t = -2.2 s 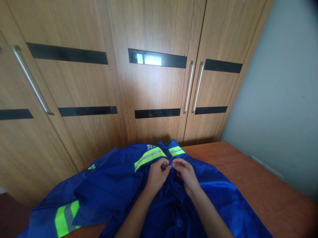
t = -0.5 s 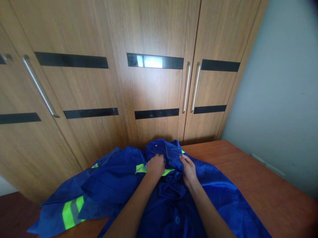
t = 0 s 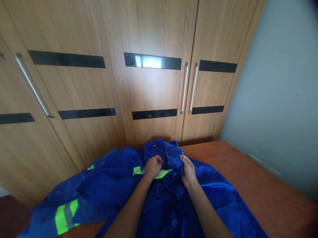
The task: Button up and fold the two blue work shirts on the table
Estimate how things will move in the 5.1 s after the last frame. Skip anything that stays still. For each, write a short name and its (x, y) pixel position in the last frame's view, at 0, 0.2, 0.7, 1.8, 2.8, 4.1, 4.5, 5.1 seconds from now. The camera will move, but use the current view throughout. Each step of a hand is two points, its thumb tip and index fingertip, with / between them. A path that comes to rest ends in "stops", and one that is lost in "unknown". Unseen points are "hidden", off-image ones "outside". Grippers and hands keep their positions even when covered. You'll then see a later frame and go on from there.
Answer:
blue work shirt with reflective stripe: (170, 204) (170, 204) (171, 203) (170, 204) (171, 206) (169, 185) (170, 173) (172, 189)
left hand: (162, 161)/(161, 162) (160, 150)/(159, 152) (170, 155)/(170, 156) (165, 159)/(166, 159) (160, 164)/(161, 166) (144, 140)/(142, 140) unknown
right hand: (180, 156)/(179, 155) (184, 154)/(183, 153) (173, 156)/(172, 155) (167, 163)/(165, 158) (174, 159)/(172, 162) (172, 130)/(174, 128) (181, 103)/(177, 104) (181, 154)/(174, 149)

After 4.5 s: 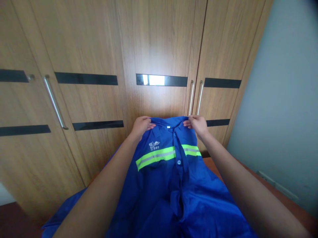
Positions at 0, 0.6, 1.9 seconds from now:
blue work shirt with reflective stripe: (178, 193) (180, 210) (175, 209)
right hand: (189, 120)/(184, 120) (188, 171)/(181, 164) (202, 162)/(202, 159)

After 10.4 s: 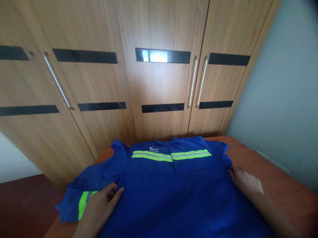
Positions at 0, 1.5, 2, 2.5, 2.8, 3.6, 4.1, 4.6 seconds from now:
left hand: (121, 188)/(117, 196) (125, 180)/(129, 170) unknown
right hand: (230, 171)/(230, 170) (126, 170)/(122, 165) (128, 173)/(127, 162) (133, 203)/(130, 186) (129, 216)/(127, 190) (156, 164)/(156, 157) (149, 153)/(150, 152) (151, 150)/(152, 149)

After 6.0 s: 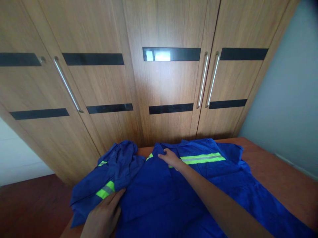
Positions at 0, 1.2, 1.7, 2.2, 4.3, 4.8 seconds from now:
blue work shirt with reflective stripe: (189, 201) (200, 204) (200, 205) (197, 204) stops
left hand: (115, 203)/(124, 191) (157, 221)/(162, 196) (154, 226)/(161, 199) (153, 218)/(155, 197) unknown
right hand: (159, 155)/(161, 152) (156, 175)/(156, 162) (161, 173)/(160, 161) (177, 160)/(174, 157) (232, 150)/(227, 148) unknown

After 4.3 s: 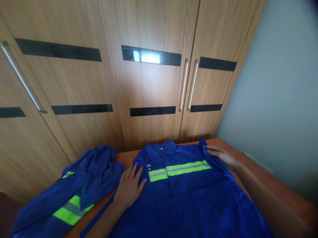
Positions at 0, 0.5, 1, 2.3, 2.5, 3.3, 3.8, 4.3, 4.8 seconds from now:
blue work shirt with reflective stripe: (175, 208) (174, 207) (176, 208) (175, 211) (174, 211) (173, 209) (173, 205) (171, 195) (179, 210)

